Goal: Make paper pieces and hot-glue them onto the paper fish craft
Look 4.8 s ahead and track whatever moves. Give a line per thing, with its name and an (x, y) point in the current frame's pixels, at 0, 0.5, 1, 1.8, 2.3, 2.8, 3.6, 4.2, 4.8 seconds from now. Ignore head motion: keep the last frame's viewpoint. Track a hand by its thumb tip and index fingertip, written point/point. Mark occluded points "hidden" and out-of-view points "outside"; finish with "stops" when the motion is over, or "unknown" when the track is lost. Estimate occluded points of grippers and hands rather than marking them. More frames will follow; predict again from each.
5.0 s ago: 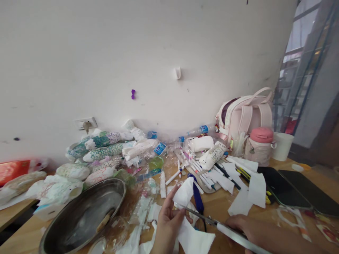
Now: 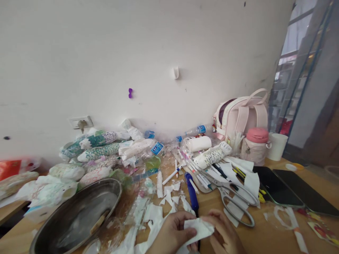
small white paper fin piece: (199, 229) (195, 224) (195, 228) (195, 226) (195, 216) (194, 215) (199, 222) (199, 226) (198, 228)
left hand: (201, 232)/(198, 223) (198, 223)/(195, 218) (196, 227)/(193, 217) (199, 224)/(194, 221) (206, 235)/(200, 225) (202, 234)/(201, 229) (203, 236)/(202, 238) (200, 231)/(200, 239) (208, 246)/(201, 241)

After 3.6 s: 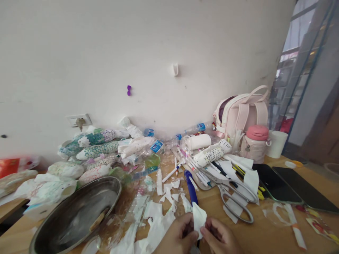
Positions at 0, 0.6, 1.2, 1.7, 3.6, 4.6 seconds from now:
blue hot glue gun: (191, 186) (191, 186) (191, 186) (191, 186) (191, 186) (197, 175)
small white paper fin piece: (199, 219) (198, 223) (197, 225) (198, 228) (190, 212) (164, 182)
left hand: (203, 233)/(201, 235) (200, 228)/(200, 235) (207, 242)/(200, 237) (201, 227)/(194, 239) (197, 220)/(195, 226) (165, 186)/(167, 187)
right hand: (199, 226)/(204, 236) (204, 223)/(198, 232) unknown

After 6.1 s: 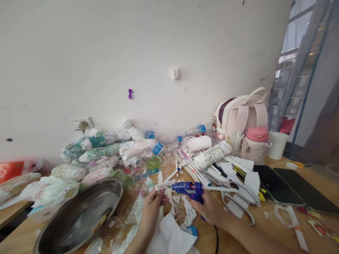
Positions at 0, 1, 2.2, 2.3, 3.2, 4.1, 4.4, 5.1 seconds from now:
blue hot glue gun: (191, 190) (194, 186) (195, 183) stops
small white paper fin piece: (164, 186) (162, 184) (164, 185) (164, 185) (177, 192) (179, 195) (179, 195) (182, 198)
left hand: (167, 189)/(166, 194) (165, 188)/(165, 193) (166, 189)/(166, 194) (166, 190)/(166, 192) (176, 195)/(180, 206) (180, 198)/(183, 211) (182, 198)/(181, 215) (183, 202)/(183, 216)
right hand: (191, 200)/(187, 198) (193, 195)/(190, 197) (194, 191)/(190, 199) (194, 188)/(189, 195) (186, 198)/(186, 187) (187, 196)/(187, 187) stops

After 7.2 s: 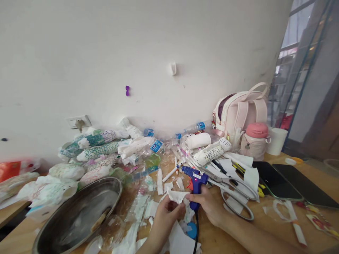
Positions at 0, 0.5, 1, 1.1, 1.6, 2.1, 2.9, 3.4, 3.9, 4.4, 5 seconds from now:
blue hot glue gun: (196, 179) (194, 179) (194, 180) (193, 180) (194, 180) (194, 180) (195, 181) (195, 182) (192, 187) (194, 185) (196, 180)
small white paper fin piece: (177, 196) (175, 195) (174, 196) (174, 196) (175, 192) (176, 191) (164, 183) (166, 188) (168, 193) stops
left hand: (186, 202)/(183, 199) (181, 196)/(178, 204) (180, 198)/(177, 203) (180, 197)/(177, 204) (180, 194)/(178, 202) (181, 197)/(180, 199) (170, 187)/(171, 194) (165, 187)/(165, 197) (167, 190)/(166, 199) stops
right hand: (186, 195)/(186, 186) (185, 197)/(184, 186) (184, 200)/(185, 191) (184, 200)/(185, 192) (185, 198)/(185, 190) (185, 196)/(184, 188) (194, 196)/(189, 191) (197, 197)/(191, 193) (197, 202)/(191, 198) (197, 199)/(195, 196) (198, 197)/(194, 192)

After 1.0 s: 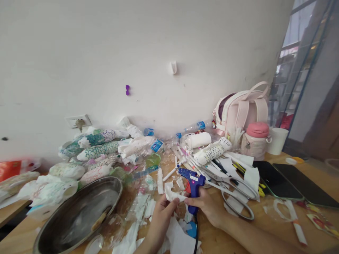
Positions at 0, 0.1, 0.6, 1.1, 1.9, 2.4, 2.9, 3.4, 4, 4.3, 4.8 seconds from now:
blue hot glue gun: (194, 180) (194, 180) (195, 179) (195, 179) (195, 180) (195, 181) (192, 187) (194, 185) (196, 180) (197, 176) (195, 179)
small white paper fin piece: (174, 195) (174, 195) (176, 191) (177, 191) (165, 182) (166, 187) (168, 192) (168, 192) (169, 190) (177, 193) (186, 200)
left hand: (180, 197)/(178, 203) (181, 197)/(178, 203) (180, 194)/(179, 202) (182, 196)/(180, 198) (170, 187)/(171, 194) (165, 187)/(166, 196) (167, 189)/(167, 198) (167, 190)/(167, 198) (167, 189)/(168, 199) (177, 195)/(177, 205) (187, 201)/(185, 217)
right hand: (184, 200)/(185, 190) (184, 199)/(185, 191) (185, 197)/(185, 189) (185, 196)/(185, 187) (195, 196)/(190, 190) (198, 197)/(191, 192) (198, 201)/(192, 198) (197, 198)/(196, 195) (199, 196)/(194, 191) (191, 184)/(192, 187) (187, 194)/(187, 189)

